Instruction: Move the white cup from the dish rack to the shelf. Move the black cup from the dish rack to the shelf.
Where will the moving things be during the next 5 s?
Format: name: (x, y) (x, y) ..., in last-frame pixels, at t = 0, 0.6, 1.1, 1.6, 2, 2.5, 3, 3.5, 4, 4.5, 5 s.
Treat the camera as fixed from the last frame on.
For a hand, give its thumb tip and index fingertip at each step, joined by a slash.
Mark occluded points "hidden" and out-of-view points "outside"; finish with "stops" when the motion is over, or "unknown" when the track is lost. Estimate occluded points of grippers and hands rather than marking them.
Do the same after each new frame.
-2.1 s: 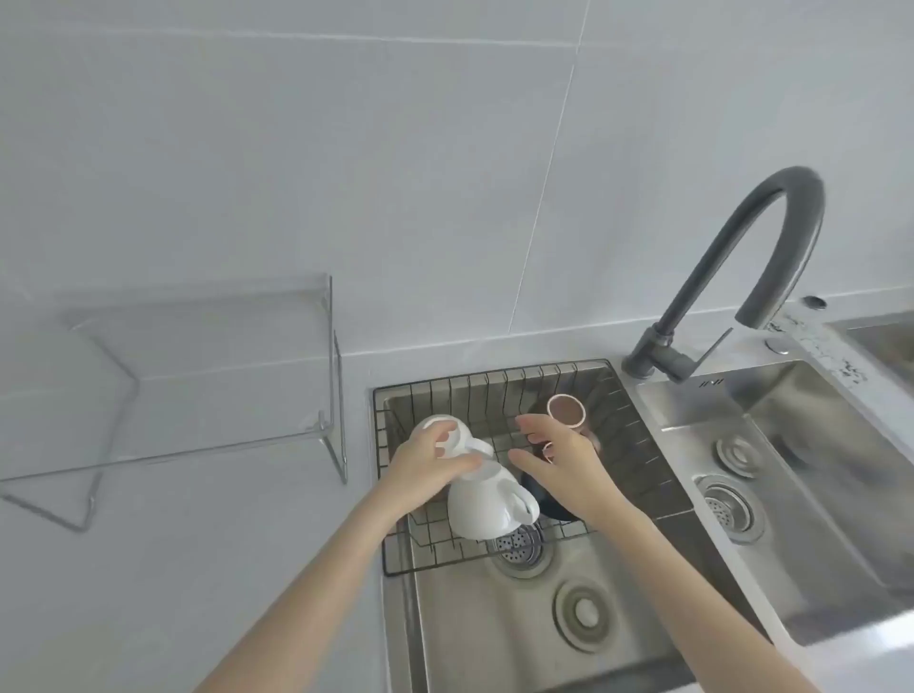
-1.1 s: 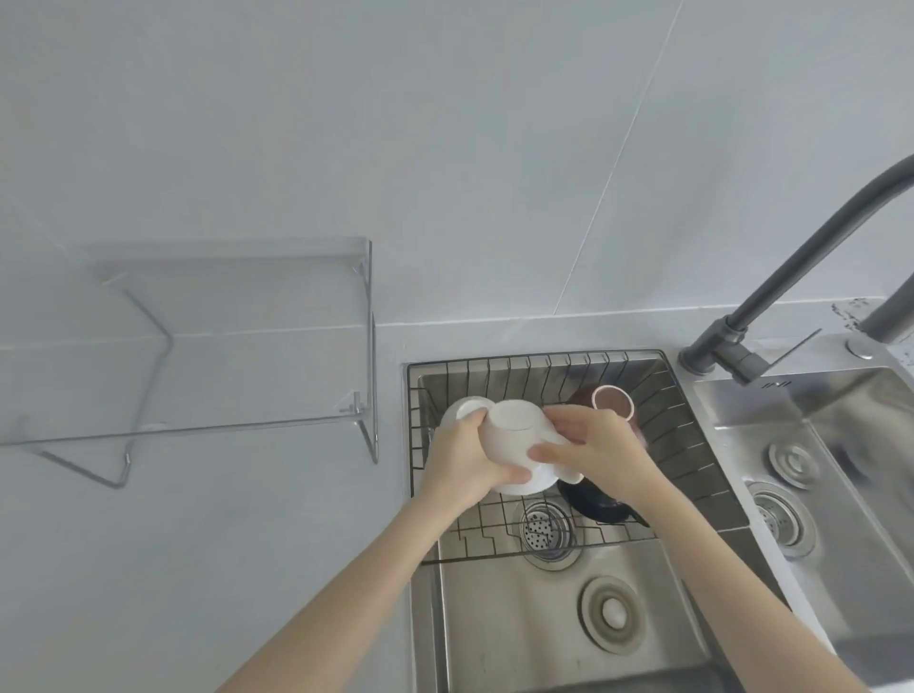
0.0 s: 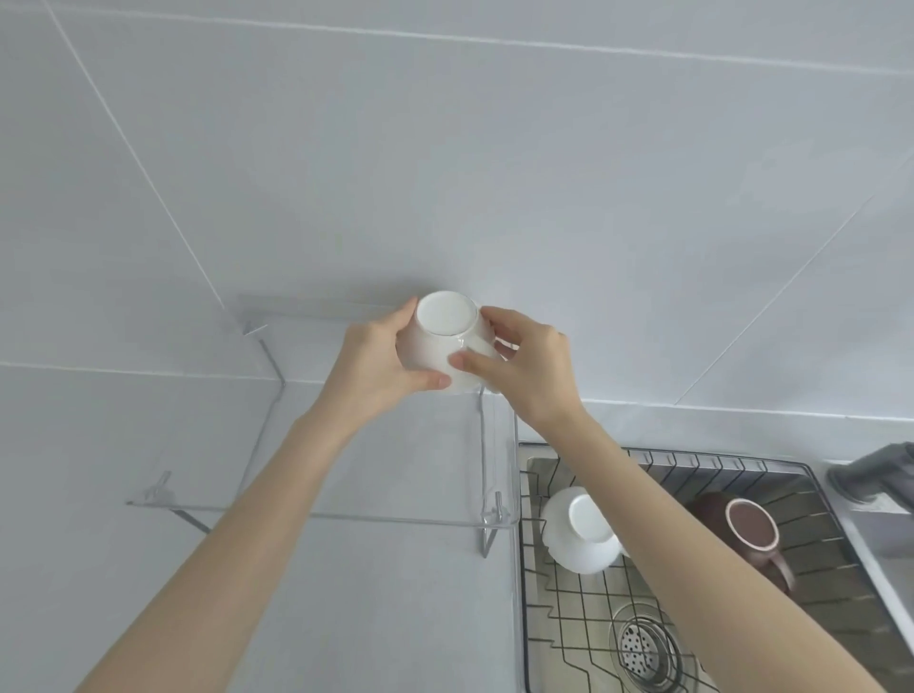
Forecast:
white ceramic cup: (580, 530) (580, 530) (580, 530) (589, 524) (615, 496) (511, 402) (440, 453) (441, 448) stops
black ceramic cup: (757, 630) (757, 630) (757, 630) (757, 630) (757, 630) (757, 630) (757, 630) (757, 630) (757, 630) (743, 617) (690, 491)
left hand: (453, 386)/(437, 304) (459, 392)/(439, 318) (652, 537)/(622, 472) (613, 560)/(563, 498) (634, 526)/(585, 463) (545, 440)/(488, 349) (464, 482)/(428, 425) (459, 472)/(419, 407) (770, 595)/(729, 531) (783, 670)/(724, 591) (752, 551)/(666, 448)
right hand: (454, 357)/(470, 328) (461, 361)/(479, 320) (639, 462)/(632, 440) (607, 518)/(601, 501) (635, 495)/(630, 479) (536, 391)/(542, 364) (449, 440)/(478, 452) (466, 425)/(484, 409) (794, 536)/(772, 525) (772, 588)/(765, 623) (752, 453)/(724, 461)

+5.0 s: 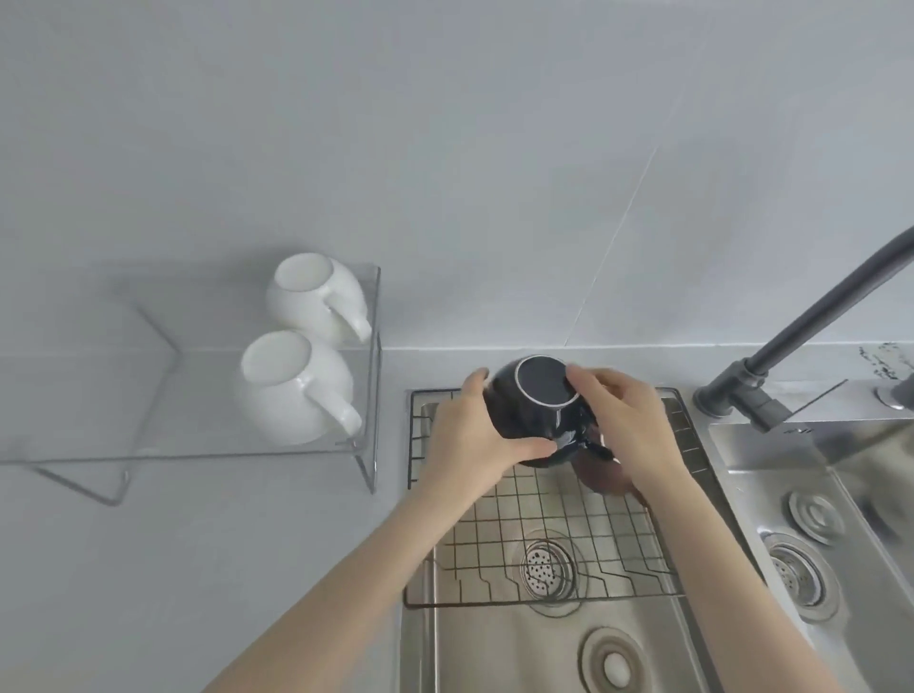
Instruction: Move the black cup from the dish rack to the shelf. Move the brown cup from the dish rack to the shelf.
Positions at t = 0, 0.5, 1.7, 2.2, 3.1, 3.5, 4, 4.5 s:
black ceramic cup: (536, 409) (187, 273) (152, 305) (159, 297) stops
brown ceramic cup: (604, 470) (604, 470) (604, 470) (604, 470) (610, 451) (593, 422) (322, 285) (16, 381)
left hand: (561, 446)/(506, 371) (190, 318)/(142, 251) (106, 333)/(99, 275) (407, 333)/(407, 266) (614, 477)/(588, 435) (599, 445)/(571, 410) (355, 332)/(312, 281) (34, 409)/(10, 382)
right hand: (569, 365)/(558, 378) (193, 206)/(219, 260) (136, 265)/(135, 291) (495, 269)/(475, 271) (636, 452)/(623, 450) (620, 413)/(611, 425) (375, 257)/(387, 301) (47, 337)/(86, 372)

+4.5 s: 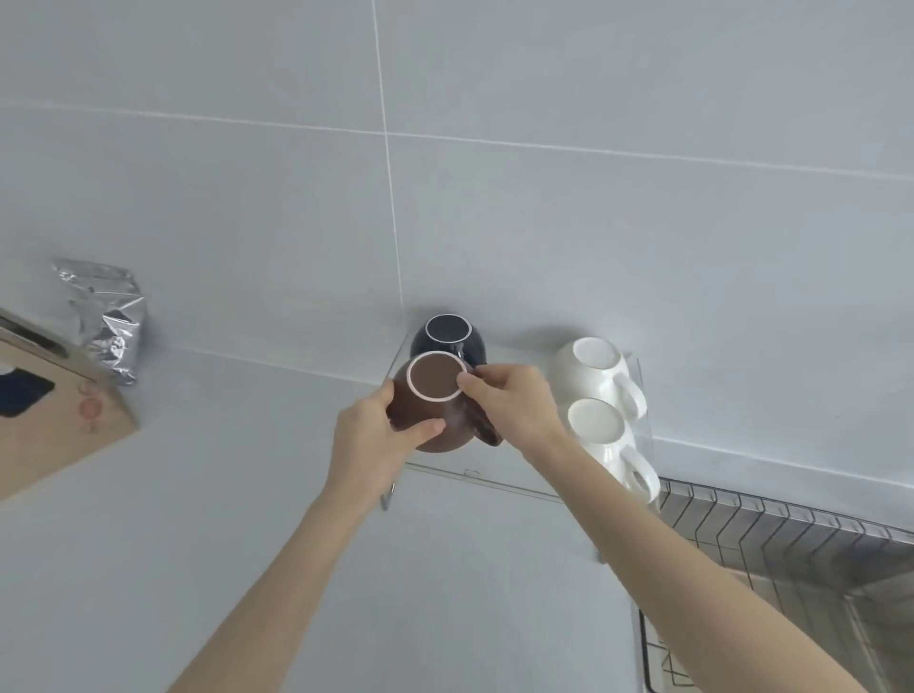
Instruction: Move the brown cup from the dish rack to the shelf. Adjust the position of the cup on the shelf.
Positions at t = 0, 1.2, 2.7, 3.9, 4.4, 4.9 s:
brown ceramic cup: (434, 402) (420, 416) stops
left hand: (444, 425)/(421, 401) (388, 359)/(414, 376) (402, 308)/(423, 323) (521, 295)/(536, 314) (552, 319)/(598, 345) (545, 327)/(556, 358)
right hand: (463, 375)/(469, 404) (502, 402)/(472, 415) (519, 341)/(499, 348) (641, 334)/(624, 326) (669, 384)/(621, 374) (676, 355)/(634, 355)

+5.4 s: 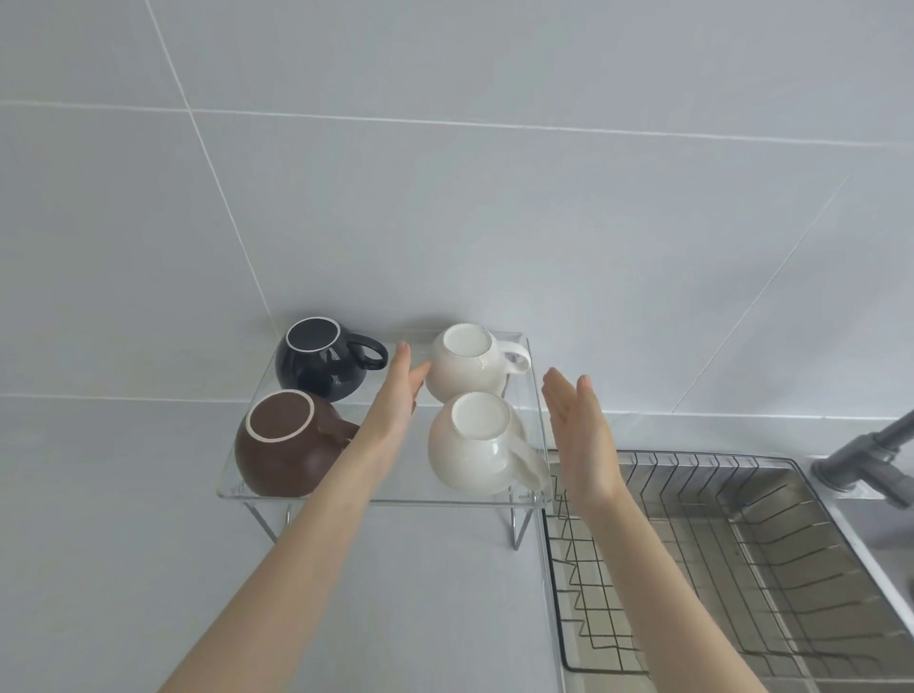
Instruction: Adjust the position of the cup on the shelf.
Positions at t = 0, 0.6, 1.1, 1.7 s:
left hand: (403, 346)/(435, 356) (414, 393)/(460, 394) (409, 397)/(419, 434) (439, 393)/(443, 423)
right hand: (579, 380)/(548, 368) (565, 469)/(543, 444) (565, 434)/(539, 417) (556, 414)/(557, 383)

